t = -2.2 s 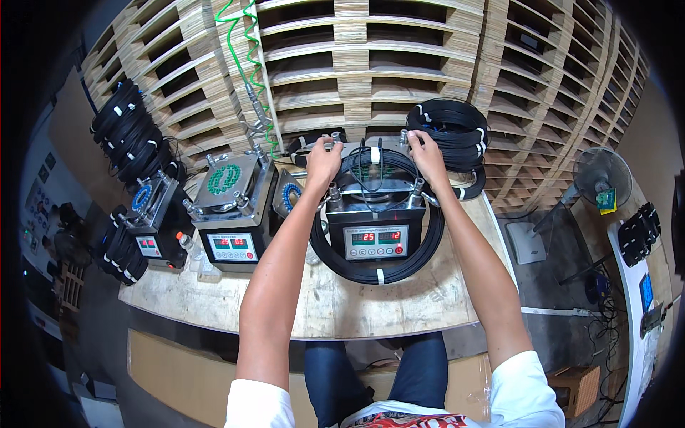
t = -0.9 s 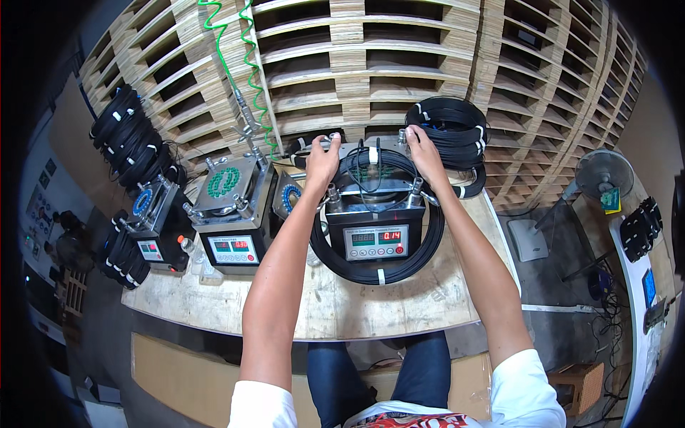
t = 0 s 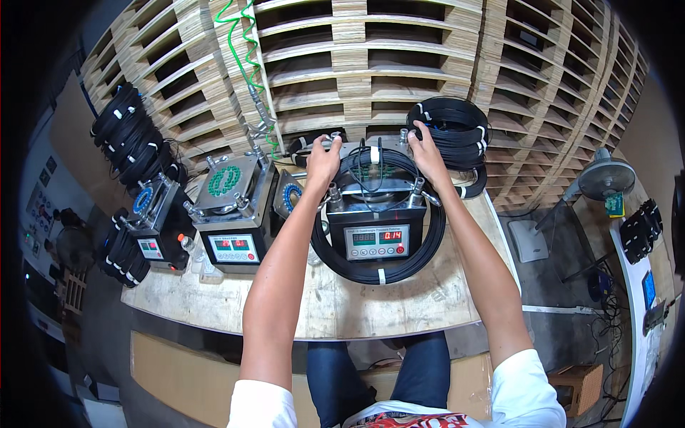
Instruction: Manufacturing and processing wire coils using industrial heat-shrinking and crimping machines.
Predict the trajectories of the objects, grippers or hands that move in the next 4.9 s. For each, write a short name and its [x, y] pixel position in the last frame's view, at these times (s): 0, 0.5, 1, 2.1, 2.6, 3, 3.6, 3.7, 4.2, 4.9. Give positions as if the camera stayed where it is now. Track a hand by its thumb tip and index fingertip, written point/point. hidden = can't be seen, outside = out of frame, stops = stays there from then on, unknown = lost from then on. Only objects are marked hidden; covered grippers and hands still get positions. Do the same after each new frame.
right hand: [407, 134]/[414, 121] [407, 129]/[414, 124] [406, 134]/[408, 127] [404, 138]/[410, 129] [406, 139]/[409, 130] [404, 140]/[405, 130] [400, 139]/[400, 133] [401, 139]/[401, 133] [406, 128]/[405, 131] [406, 129]/[408, 129]

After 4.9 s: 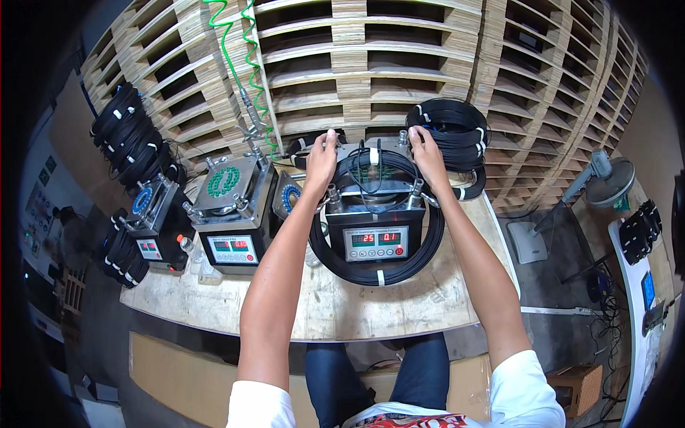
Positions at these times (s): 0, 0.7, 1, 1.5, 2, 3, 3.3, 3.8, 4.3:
left hand: [332, 131]/[328, 137] [335, 131]/[326, 131] [335, 134]/[322, 134] [343, 137]/[322, 133] [344, 140]/[323, 133] stops

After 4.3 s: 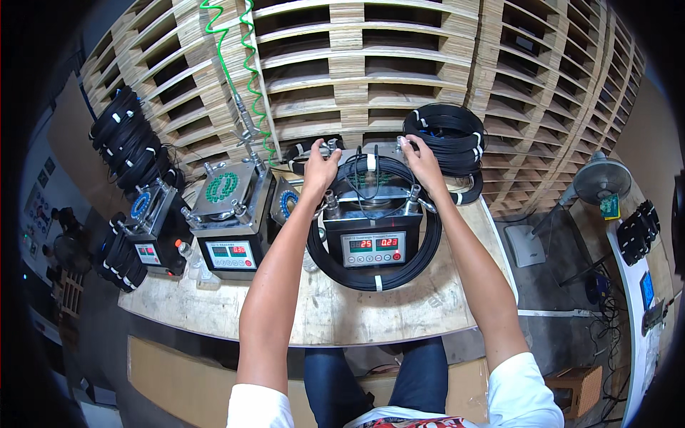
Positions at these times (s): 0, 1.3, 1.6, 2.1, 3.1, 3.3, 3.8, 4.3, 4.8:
left hand: [340, 150]/[322, 141] [341, 150]/[320, 141] [340, 149]/[323, 144] [340, 150]/[321, 141] [338, 144]/[320, 142] [332, 138]/[318, 142] stops
right hand: [403, 141]/[407, 138] [405, 141]/[407, 137] [403, 142]/[405, 139] [404, 143]/[406, 138] [411, 135]/[409, 134] stops

